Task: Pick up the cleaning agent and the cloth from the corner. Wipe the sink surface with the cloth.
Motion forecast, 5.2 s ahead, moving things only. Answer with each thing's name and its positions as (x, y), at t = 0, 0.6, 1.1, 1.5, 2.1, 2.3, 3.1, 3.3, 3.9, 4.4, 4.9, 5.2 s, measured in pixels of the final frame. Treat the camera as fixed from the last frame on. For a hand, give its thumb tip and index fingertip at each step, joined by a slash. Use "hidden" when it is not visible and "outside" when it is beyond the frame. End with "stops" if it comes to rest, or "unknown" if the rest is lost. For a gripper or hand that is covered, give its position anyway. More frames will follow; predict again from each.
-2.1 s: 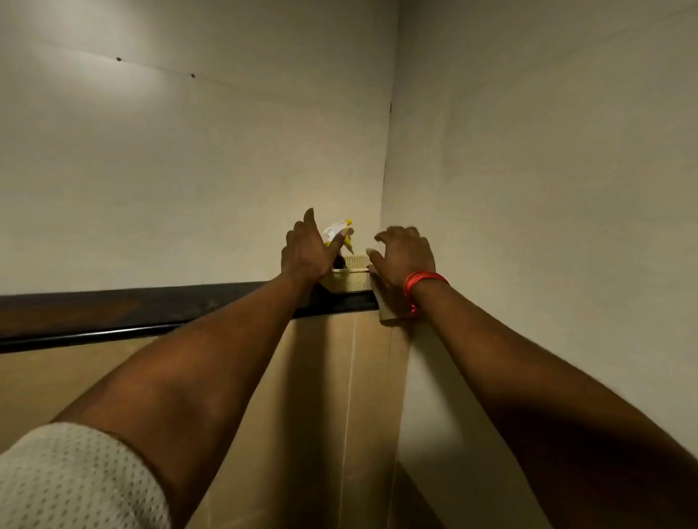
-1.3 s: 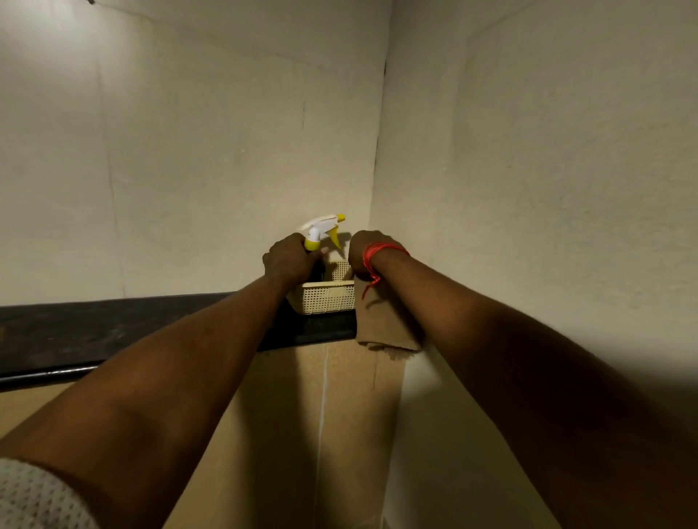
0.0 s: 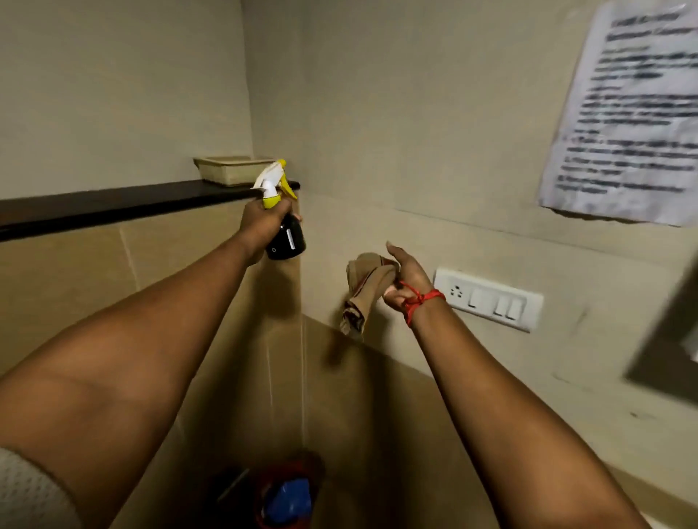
black spray bottle with white and yellow trigger: (280, 220) (504, 385) outside outside outside outside outside outside outside outside outside outside
brown cloth with red stripe: (366, 286) (697, 495) outside outside outside outside outside outside outside outside outside (595, 527)
left hand: (293, 212)/(298, 213) (554, 416)/(550, 393) outside outside outside outside outside outside outside outside outside outside
right hand: (395, 258)/(383, 267) outside outside outside outside outside outside (607, 526)/(606, 500) (545, 512)/(572, 524) outside outside (554, 508)/(577, 499)

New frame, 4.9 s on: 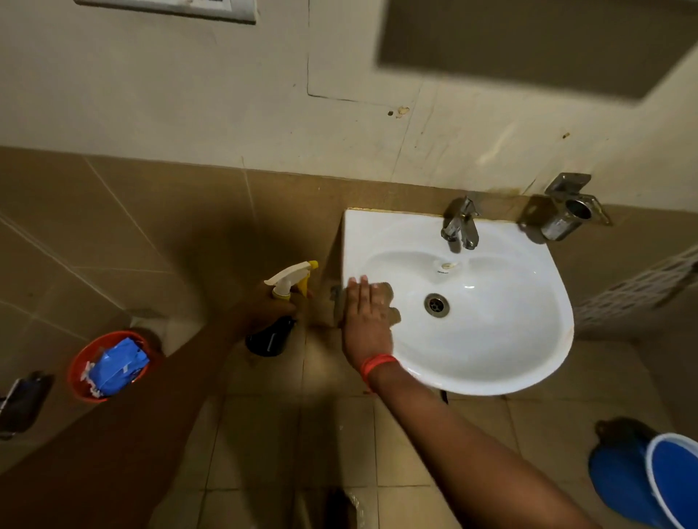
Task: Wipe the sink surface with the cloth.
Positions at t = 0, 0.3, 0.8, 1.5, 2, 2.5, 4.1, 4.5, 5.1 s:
black spray bottle with white and yellow trigger: (274, 321) (280, 310) (267, 322) (311, 375) (348, 393) (327, 386) (416, 352) (444, 324) (471, 296)
brown cloth with red stripe: (369, 302) (375, 235) (401, 233) (404, 356) (578, 432) (434, 383) (478, 373) (507, 330) (540, 282)
left hand: (289, 315)/(304, 297) (298, 307)/(304, 294) (285, 320)/(291, 302) (330, 373)/(341, 363) (366, 394)/(386, 386) (342, 389)/(353, 379) (445, 366)/(465, 365) unknown
right hand: (349, 322)/(358, 285) (338, 238)/(356, 222) (368, 223)/(393, 209) (404, 373)/(403, 344) (582, 432)/(560, 410) (432, 408)/(437, 351) (454, 378)/(446, 375) unknown

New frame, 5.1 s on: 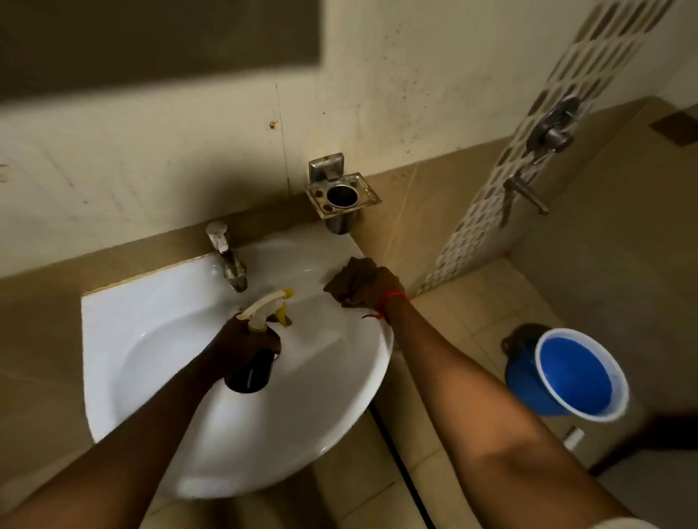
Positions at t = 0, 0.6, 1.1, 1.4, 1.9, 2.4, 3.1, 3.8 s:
black spray bottle with white and yellow trigger: (253, 354) (246, 391) (165, 455) (192, 430) (239, 371) (263, 350) (171, 398) (129, 408)
brown cloth with red stripe: (353, 280) (369, 347) (309, 414) (248, 451) (373, 270) (354, 268) (363, 242) (184, 311)
left hand: (282, 349)/(287, 327) (277, 381)/(284, 354) (207, 446)/(219, 397) (223, 416)/(228, 393) (263, 357)/(272, 333) (273, 331)/(276, 318) (190, 374)/(190, 367) (144, 386)/(140, 374)
right hand: (346, 303)/(369, 276) (364, 388)/(360, 381) (290, 443)/(335, 371) (224, 494)/(248, 425) (358, 284)/(365, 251) (347, 285)/(355, 247) (349, 243)/(347, 232) (186, 335)/(164, 308)

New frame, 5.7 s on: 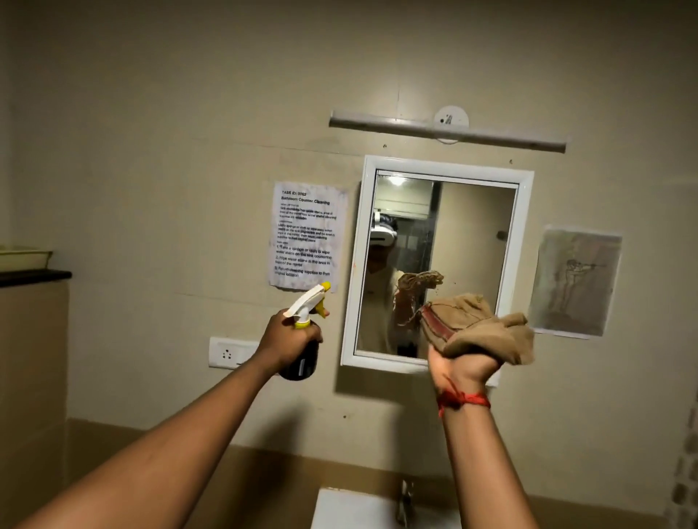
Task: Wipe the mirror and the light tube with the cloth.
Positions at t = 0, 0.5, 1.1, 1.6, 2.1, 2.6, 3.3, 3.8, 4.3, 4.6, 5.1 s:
black spray bottle with white and yellow trigger: (300, 344) (332, 244) (310, 252) (313, 301) (298, 331) (299, 302) (292, 337) (308, 368) (324, 350) (320, 354) (319, 342)
brown cloth with red stripe: hidden hidden (374, 170) (365, 260) (354, 345) (370, 180) (351, 359) (370, 384) (428, 370) (437, 370) (350, 367)
left hand: (319, 336)/(325, 314) (345, 236)/(346, 226) (322, 248)/(324, 235) (325, 297)/(329, 287) (312, 324)/(319, 306) (311, 297)/(316, 287) (305, 339)/(321, 310) (324, 372)/(343, 358) (337, 353)/(349, 347) (334, 356)/(349, 348) (333, 347)/(340, 344)

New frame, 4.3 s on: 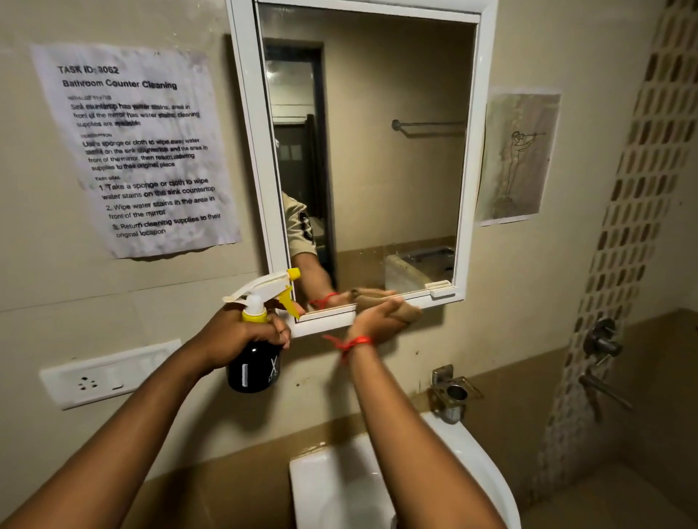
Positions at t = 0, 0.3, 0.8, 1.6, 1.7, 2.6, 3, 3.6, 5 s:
black spray bottle with white and yellow trigger: (254, 345) (251, 353) (244, 341) (390, 319) (412, 313) (449, 255) (424, 258) (443, 292) (413, 208)
brown cloth with red stripe: (387, 305) (404, 306) (295, 342) (473, 276) (463, 265) (469, 146) (476, 16) (475, 288) (467, 129)
left hand: (280, 344)/(291, 324) (275, 350)/(293, 327) (271, 343)/(278, 328) (416, 318)/(419, 304) (430, 311)/(441, 294) (459, 246)/(467, 233) (436, 244)/(437, 237) (454, 279)/(460, 280) (429, 191)/(428, 188)
right hand: (410, 297)/(406, 300) (418, 303)/(410, 306) (315, 307)/(306, 316) (471, 266)/(476, 261) (460, 263)/(472, 248) (464, 123)/(488, 111) outside (482, 281)/(466, 270) (470, 104)/(494, 79)

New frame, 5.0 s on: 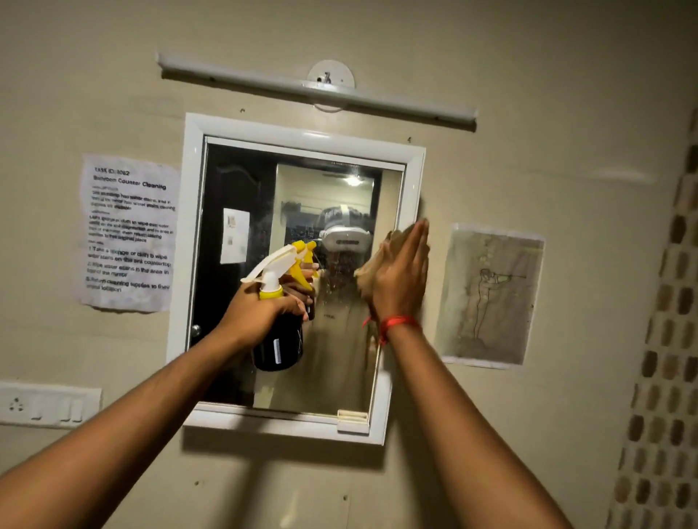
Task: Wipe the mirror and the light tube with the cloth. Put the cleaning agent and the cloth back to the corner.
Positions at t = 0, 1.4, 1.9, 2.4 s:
black spray bottle with white and yellow trigger: (276, 321) outside outside outside
brown cloth with red stripe: (388, 256) outside outside outside
left hand: (298, 308)/(302, 305) outside outside outside
right hand: (388, 235)/(421, 217) outside outside outside

